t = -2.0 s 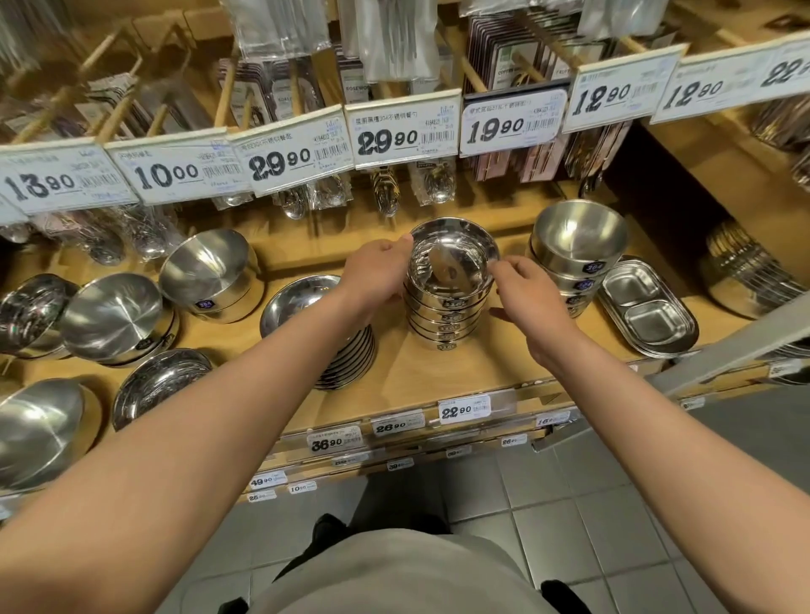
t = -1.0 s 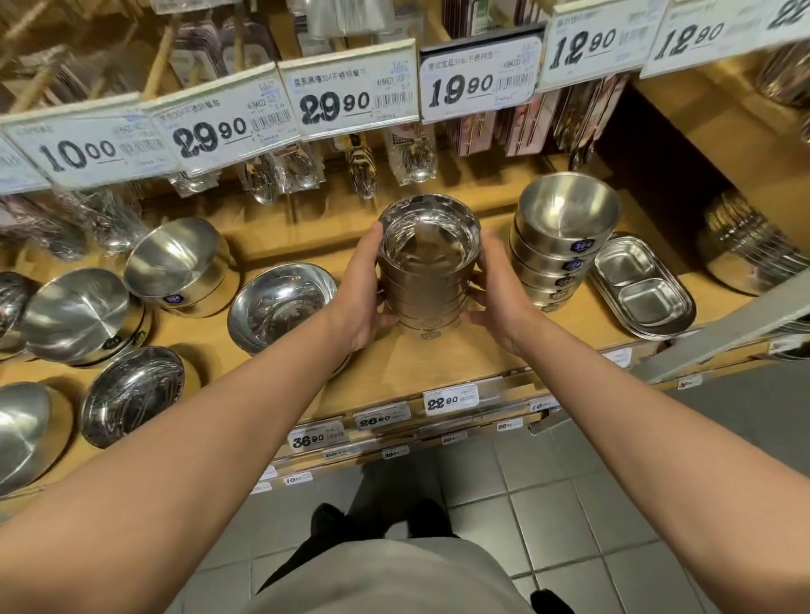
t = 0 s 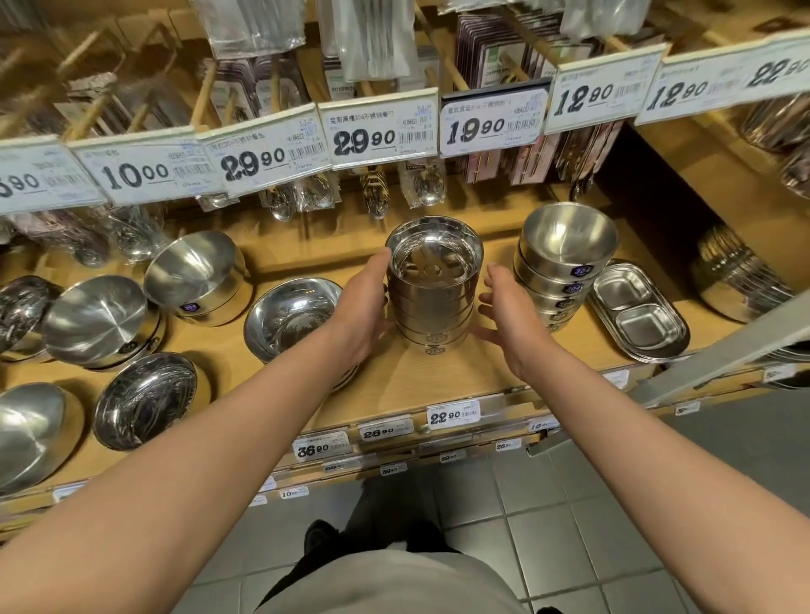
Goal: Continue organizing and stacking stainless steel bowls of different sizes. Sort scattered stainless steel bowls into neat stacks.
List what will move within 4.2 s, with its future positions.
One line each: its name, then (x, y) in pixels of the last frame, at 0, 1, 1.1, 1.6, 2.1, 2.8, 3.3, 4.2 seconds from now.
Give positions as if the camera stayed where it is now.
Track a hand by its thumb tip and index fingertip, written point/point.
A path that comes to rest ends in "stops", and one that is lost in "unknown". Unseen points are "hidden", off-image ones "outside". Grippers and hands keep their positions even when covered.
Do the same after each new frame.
brushed steel bowl: (96, 320) (96, 320) (96, 320) (96, 320) (96, 320) (86, 330) outside outside
brushed steel bowl: (194, 271) (194, 271) (194, 271) (194, 271) (194, 271) (194, 271) (204, 280) (33, 368)
left hand: (390, 248)/(411, 261) (164, 395)/(173, 388) (137, 402)/(148, 395) outside (17, 359)/(25, 367) (51, 341)/(45, 343) outside outside
right hand: (489, 261)/(472, 271) (304, 371)/(301, 379) (278, 376)/(270, 387) (151, 371)/(142, 386) (162, 364)/(155, 373) (206, 294)/(209, 295) (216, 275)/(251, 277) (64, 384)/(75, 373)

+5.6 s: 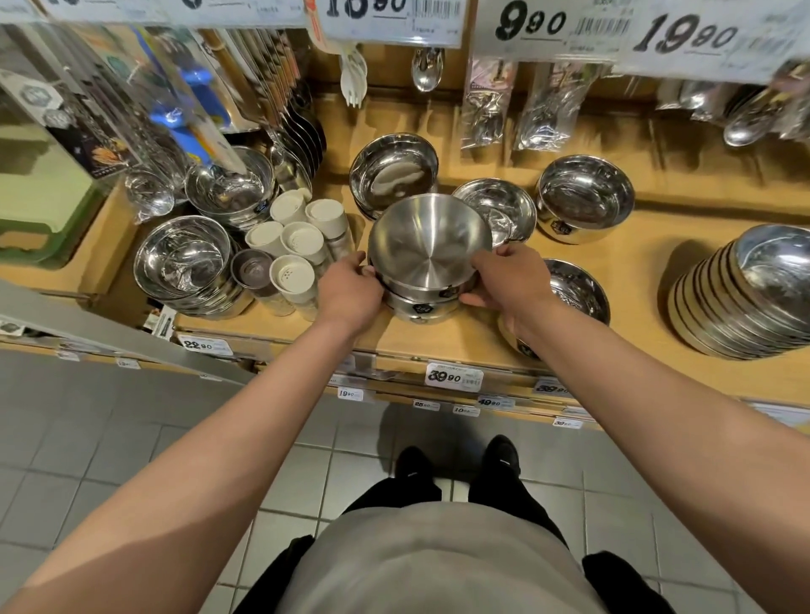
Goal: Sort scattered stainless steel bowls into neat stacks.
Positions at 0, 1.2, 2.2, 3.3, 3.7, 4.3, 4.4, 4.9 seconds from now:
left hand: (365, 272)/(369, 254) (381, 250)/(379, 254) (379, 238)/(384, 250) (376, 243)/(383, 247) (370, 247)/(384, 256) (364, 228)/(373, 247) (358, 216)/(371, 229) (332, 202)/(340, 212)
right hand: (473, 260)/(479, 264) (462, 256)/(462, 254) (465, 262)/(462, 270) (475, 248)/(468, 249) (473, 253)/(463, 260) (500, 226)/(496, 244) (508, 200)/(506, 221) (425, 172)/(431, 183)

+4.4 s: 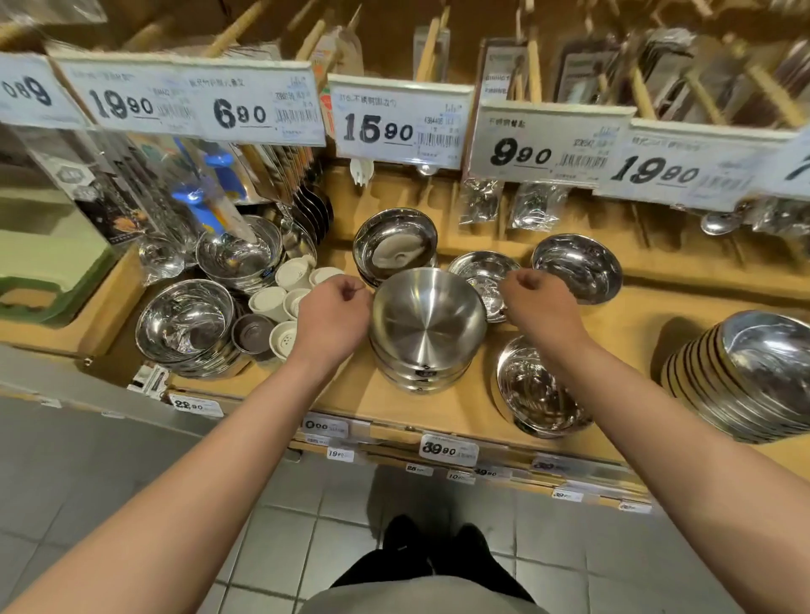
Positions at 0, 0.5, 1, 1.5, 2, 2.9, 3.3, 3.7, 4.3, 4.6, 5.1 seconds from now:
deep polished steel bowl: (395, 244) (395, 244) (402, 246) (454, 223) (577, 287) (568, 373) (579, 377) (575, 369) stops
left hand: (361, 291)/(372, 304) (337, 278)/(344, 286) (348, 287)/(358, 285) (361, 276)/(376, 277) (462, 268)/(474, 279) (514, 383)/(512, 357) (533, 373)/(512, 358) (523, 368)/(513, 368) (520, 359)/(523, 351) (518, 367)/(521, 354) (520, 368)/(521, 356)
right hand: (504, 282)/(502, 301) (426, 247)/(432, 257) (428, 255)/(438, 257) (488, 234)/(489, 235) (615, 309)/(608, 307) (603, 364)/(594, 359) (619, 382)/(614, 380) (615, 375)/(615, 387) (615, 385)/(616, 384) (624, 394)/(626, 399) (625, 390)/(622, 381)

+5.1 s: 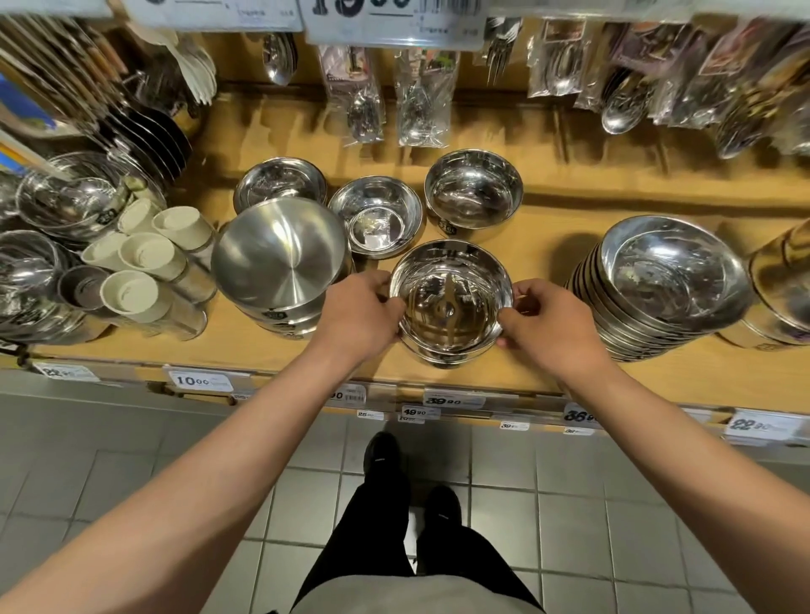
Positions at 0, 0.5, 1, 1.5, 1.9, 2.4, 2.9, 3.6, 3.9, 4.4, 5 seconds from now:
deep polished steel bowl: (449, 296) (450, 300) (447, 328) (447, 328) (447, 328) (447, 328) (447, 328) (447, 328) (447, 328) (447, 328) hidden
deep polished steel bowl: (472, 191) (472, 191) (469, 191) (488, 186) (503, 205) (454, 275) (450, 279) (450, 280) (451, 279) (450, 282) (449, 299)
left hand: (393, 299)/(400, 287) (397, 291)/(392, 269) (381, 274)/(384, 253) (389, 260)/(398, 244) (399, 226)/(403, 247) (391, 276)/(392, 291) (381, 281)/(389, 295) (392, 253)/(401, 263) (388, 252)/(403, 280) (384, 251)/(398, 283) (206, 203)/(227, 206)
right hand: (503, 313)/(498, 304) (500, 303)/(500, 298) (479, 212)/(486, 223) (511, 210)/(512, 217) (539, 240)/(536, 247) (499, 277)/(510, 273) (494, 288)/(504, 281) (497, 297)/(508, 287) (496, 287)/(497, 263) (497, 284)/(510, 263) (404, 192)/(419, 208)

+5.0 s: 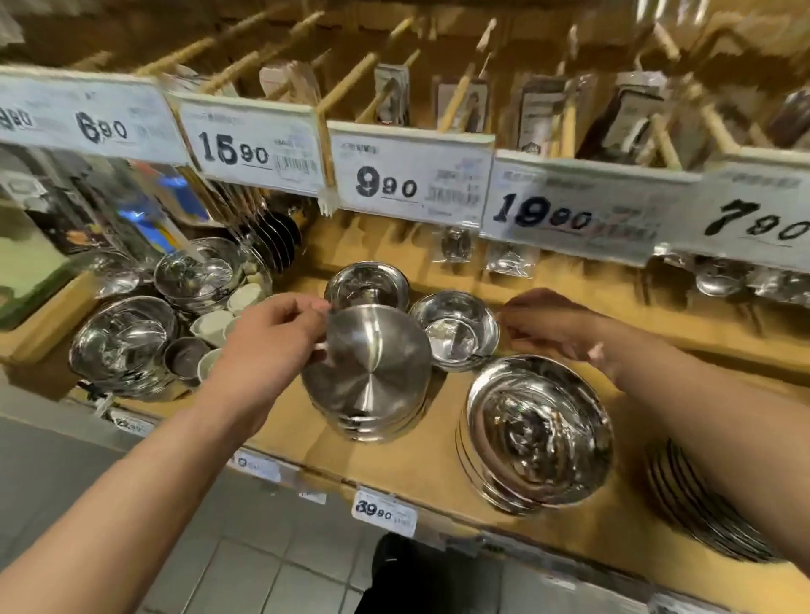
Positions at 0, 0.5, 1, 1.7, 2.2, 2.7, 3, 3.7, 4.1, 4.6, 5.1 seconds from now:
shallow wide-rimmed steel bowl: (453, 329) (475, 325) (522, 291) (485, 293) (506, 302) (523, 323) (569, 404) outside outside outside outside
shallow wide-rimmed steel bowl: (367, 287) (367, 287) (367, 287) (379, 295) (374, 276) (354, 253) (360, 288) (612, 448) outside (790, 431) (780, 386)
left hand: (319, 308)/(337, 315) (313, 298)/(326, 301) (325, 278)/(335, 284) (345, 291)/(336, 295) (338, 278)/(339, 274) (307, 246)/(312, 249) (308, 251)/(307, 267) (562, 371)/(589, 401) (777, 431)/(789, 478) (741, 385)/(778, 401) (726, 341)/(737, 353)
right hand: (490, 316)/(501, 331) (510, 339)/(505, 333) (574, 304)/(570, 300) (545, 330)/(538, 336) (561, 350)/(561, 353) (586, 382)/(571, 379) (633, 477)/(614, 471) outside outside outside outside

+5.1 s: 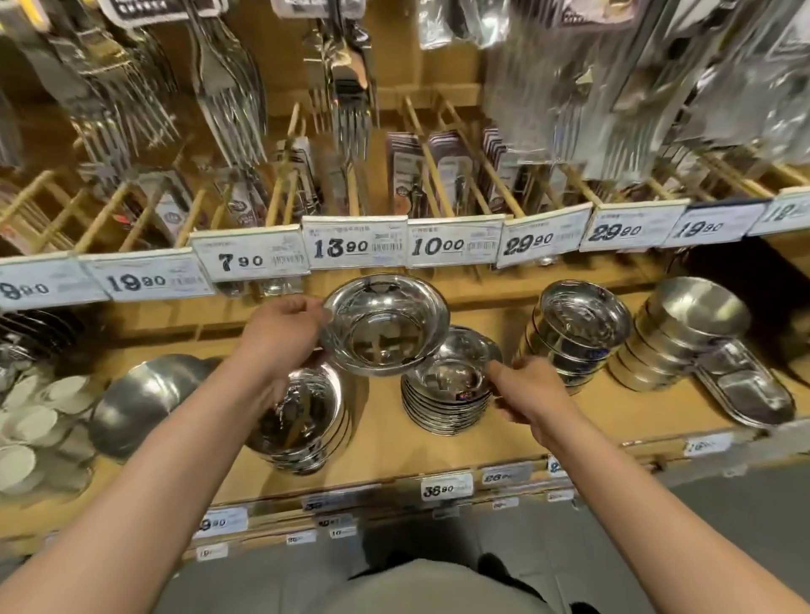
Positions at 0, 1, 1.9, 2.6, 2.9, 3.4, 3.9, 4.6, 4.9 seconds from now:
shallow wide-rimmed steel bowl: (453, 365) (470, 373) hidden hidden hidden hidden hidden hidden hidden
shallow wide-rimmed steel bowl: (385, 324) (432, 334) (450, 355) (449, 354) (451, 353) (449, 352) stops
left hand: (330, 311)/(338, 316) (379, 315)/(391, 324) (406, 334)/(410, 334) (402, 353)/(415, 357) (400, 358)/(413, 369) (408, 346)/(405, 353) (403, 346)/(414, 353) (403, 351)/(411, 357) (401, 355)/(409, 356)
right hand: (484, 366)/(489, 384) (494, 354)/(499, 358) (487, 359)/(497, 352) (489, 354)/(491, 344) (485, 356)/(490, 358) (491, 355)/(503, 369) (488, 355)/(495, 376) (487, 353)/(485, 362) (484, 348)/(484, 359)

